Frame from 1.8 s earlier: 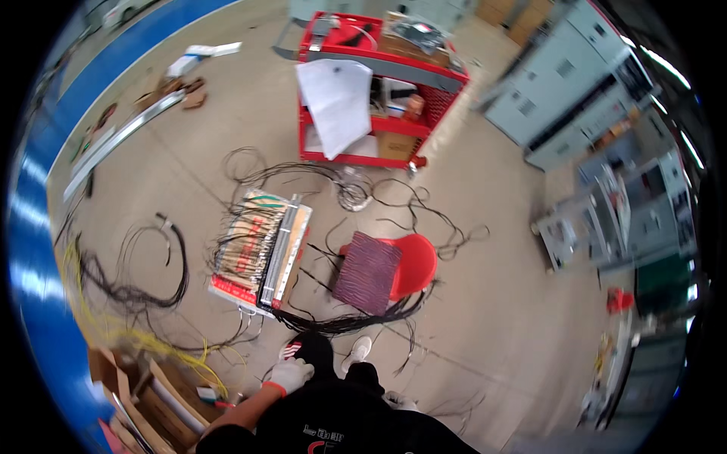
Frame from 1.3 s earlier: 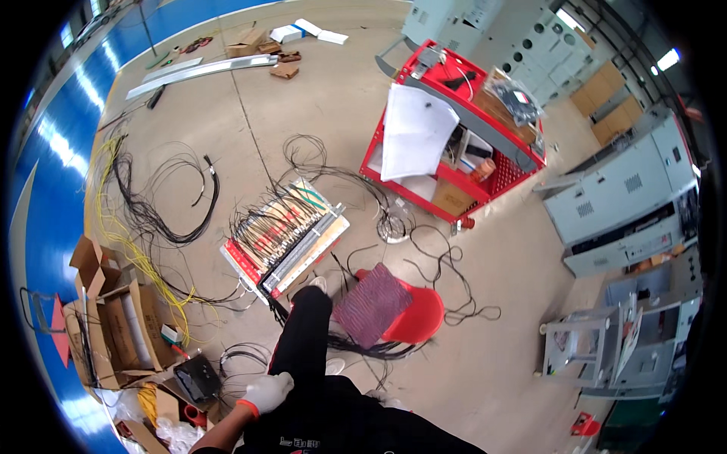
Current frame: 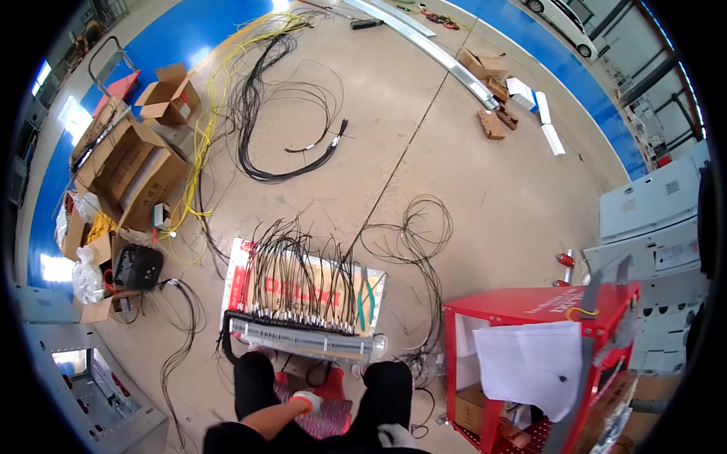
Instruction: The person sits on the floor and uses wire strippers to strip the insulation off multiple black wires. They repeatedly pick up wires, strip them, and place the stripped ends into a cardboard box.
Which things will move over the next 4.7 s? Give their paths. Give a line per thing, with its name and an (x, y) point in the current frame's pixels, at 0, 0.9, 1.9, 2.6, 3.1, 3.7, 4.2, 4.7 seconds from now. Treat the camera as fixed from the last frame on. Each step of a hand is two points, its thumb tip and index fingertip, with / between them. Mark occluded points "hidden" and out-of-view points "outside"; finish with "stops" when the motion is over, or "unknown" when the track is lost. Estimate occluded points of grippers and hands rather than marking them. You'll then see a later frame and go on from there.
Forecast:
red plastic stool with patterned cushion: (312, 403) (335, 377) stops
left hand: (319, 410)/(316, 406) (330, 389)/(334, 380) (231, 317)/(227, 309) (325, 326)/(328, 316) (330, 344)/(335, 326) stops
right hand: (381, 429)/(382, 424) (361, 402)/(361, 399) (362, 321)/(364, 317) (341, 329)/(344, 308) (344, 328)/(352, 301) (344, 331)/(348, 310) (346, 322)/(350, 308) (344, 322)/(349, 306)

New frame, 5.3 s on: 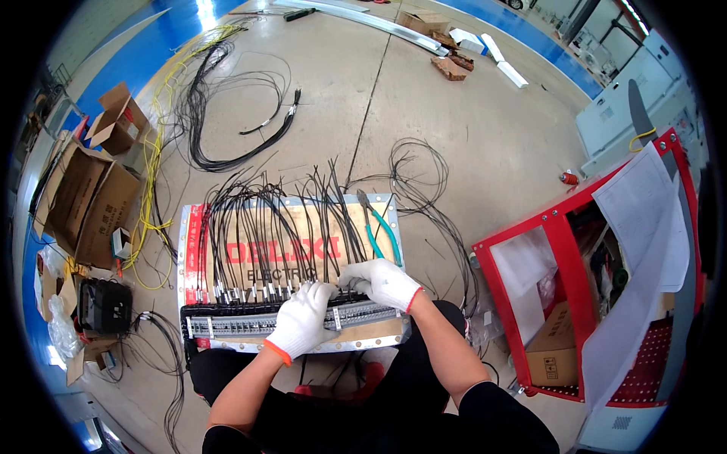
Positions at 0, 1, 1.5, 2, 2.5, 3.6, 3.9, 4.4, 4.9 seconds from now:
green-handled cutting pliers: (373, 219) (373, 219) (373, 219) (373, 219) (373, 219) (397, 233) (395, 234) (391, 229) (389, 226)
left hand: (335, 328)/(332, 294) (332, 263)/(326, 261) (321, 267)/(316, 256) (331, 268)/(328, 266) (342, 251)/(339, 238) (345, 235)/(357, 235) (348, 235)/(356, 233) (349, 237)/(355, 235) (347, 241)/(349, 239)
right hand: (352, 286)/(347, 282) (341, 240)/(348, 242) (343, 248)/(347, 253) (340, 256)/(346, 258) (355, 229)/(351, 220) (391, 252)/(399, 247) (406, 248)/(393, 233) (402, 238)/(398, 227) (387, 244)/(397, 228)

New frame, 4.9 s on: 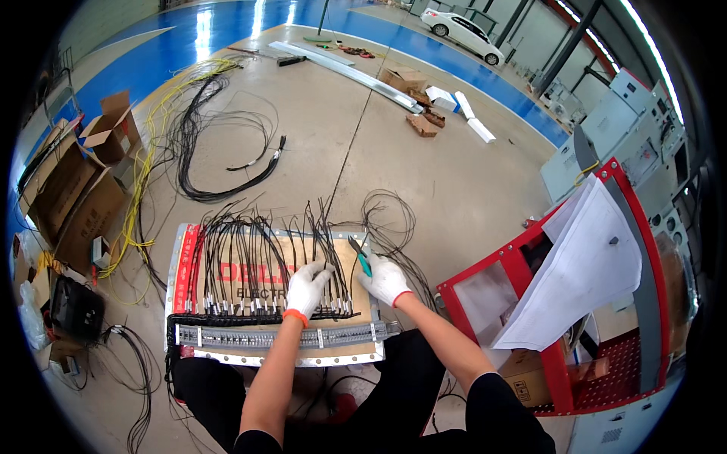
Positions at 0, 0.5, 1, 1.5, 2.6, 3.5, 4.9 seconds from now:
left hand: (327, 271)/(328, 269) (321, 329)/(319, 296) (303, 346)/(312, 313) (302, 339)/(313, 313) (307, 348)/(306, 322) (311, 297)/(306, 288) (321, 275)/(319, 276)
right hand: (361, 276)/(370, 262) (334, 270)/(323, 288) (329, 303)/(330, 297) (326, 305)/(327, 294) (325, 314)/(322, 294) (322, 274)/(325, 279) (322, 259)/(322, 260)

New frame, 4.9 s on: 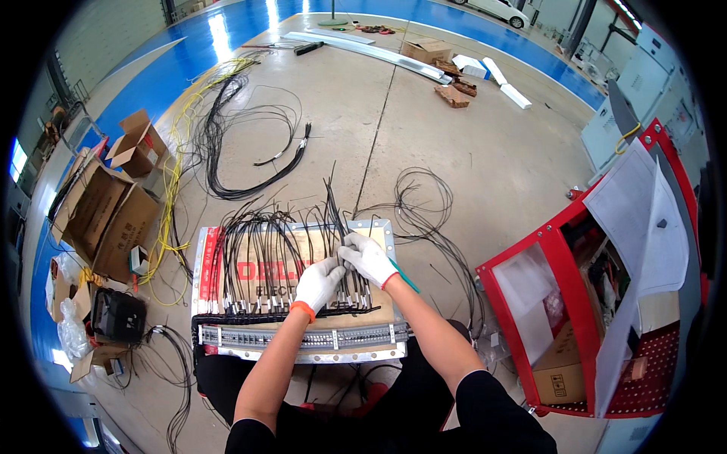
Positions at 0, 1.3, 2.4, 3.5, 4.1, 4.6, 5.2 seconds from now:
green-handled cutting pliers: (394, 267) (392, 242) (376, 240) (341, 266) (361, 267) stops
cardboard box of wire scraps: (559, 369) (559, 369) (559, 369) (559, 369) (554, 382) (558, 385) (553, 404)
black wire harness with white labels: (286, 287) (295, 286) (294, 288) (312, 268) (330, 256) (326, 260) (297, 267)
left hand: (342, 267)/(342, 267) (353, 254)/(357, 250) (350, 256)/(355, 253) (291, 220)/(285, 222) (289, 265)/(290, 263) (315, 261)/(318, 265) (285, 244)/(288, 259)
right hand: (342, 250)/(344, 251) (401, 247)/(403, 237) (386, 246)/(385, 241) (355, 263)/(353, 243) (564, 367)/(579, 368) (566, 375)/(576, 374) (536, 428)/(550, 433)

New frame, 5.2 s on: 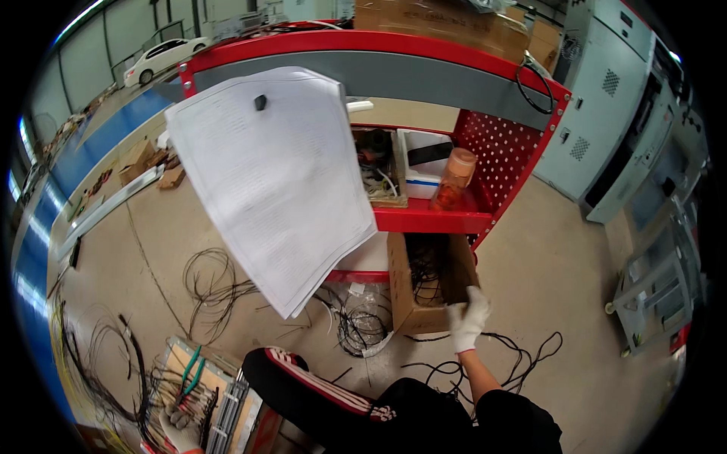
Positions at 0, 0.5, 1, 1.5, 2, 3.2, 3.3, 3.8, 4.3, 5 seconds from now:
cardboard box of wire scraps: (432, 281) (452, 296) (402, 329) (264, 301) (232, 307) (179, 326) stops
short white tube: hidden hidden hidden hidden hidden (270, 317) (270, 317) (270, 317) (292, 325) (250, 315)
left hand: (159, 407)/(168, 413) (173, 400)/(177, 408) (178, 401)/(181, 405) (149, 402)/(154, 415) (154, 407)/(161, 418) (142, 427)/(146, 425) (131, 380)/(139, 387) (178, 397)/(183, 395) (206, 415)/(204, 408) (210, 417)/(207, 412)
right hand: (450, 306)/(470, 293) (507, 329)/(502, 329) (471, 307)/(467, 305) (340, 288)/(337, 288) (285, 290)/(283, 284) (244, 283)/(242, 284) (256, 296)/(255, 297) (280, 316)/(281, 317) (301, 329)/(299, 327) (253, 304)/(253, 304)

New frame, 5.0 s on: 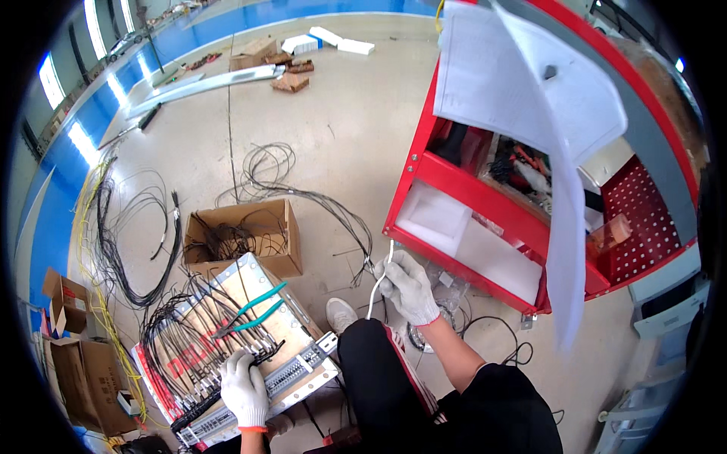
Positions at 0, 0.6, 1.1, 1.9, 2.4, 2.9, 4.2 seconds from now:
green-handled cutting pliers: (247, 314) (247, 314) (247, 314) (246, 320) (220, 328) (192, 347) (226, 293)
left hand: (251, 369)/(251, 361) (245, 365)/(237, 354) (247, 357)/(244, 353) (236, 343)/(241, 332) (207, 330)/(215, 314) (168, 343)/(175, 339) (192, 328)/(194, 307)
right hand: (387, 266)/(384, 266) (645, 350)/(644, 355) (621, 37)/(621, 33) (256, 319)/(239, 309) (227, 341)/(213, 319) (227, 362)/(217, 341) (224, 284)/(211, 285)

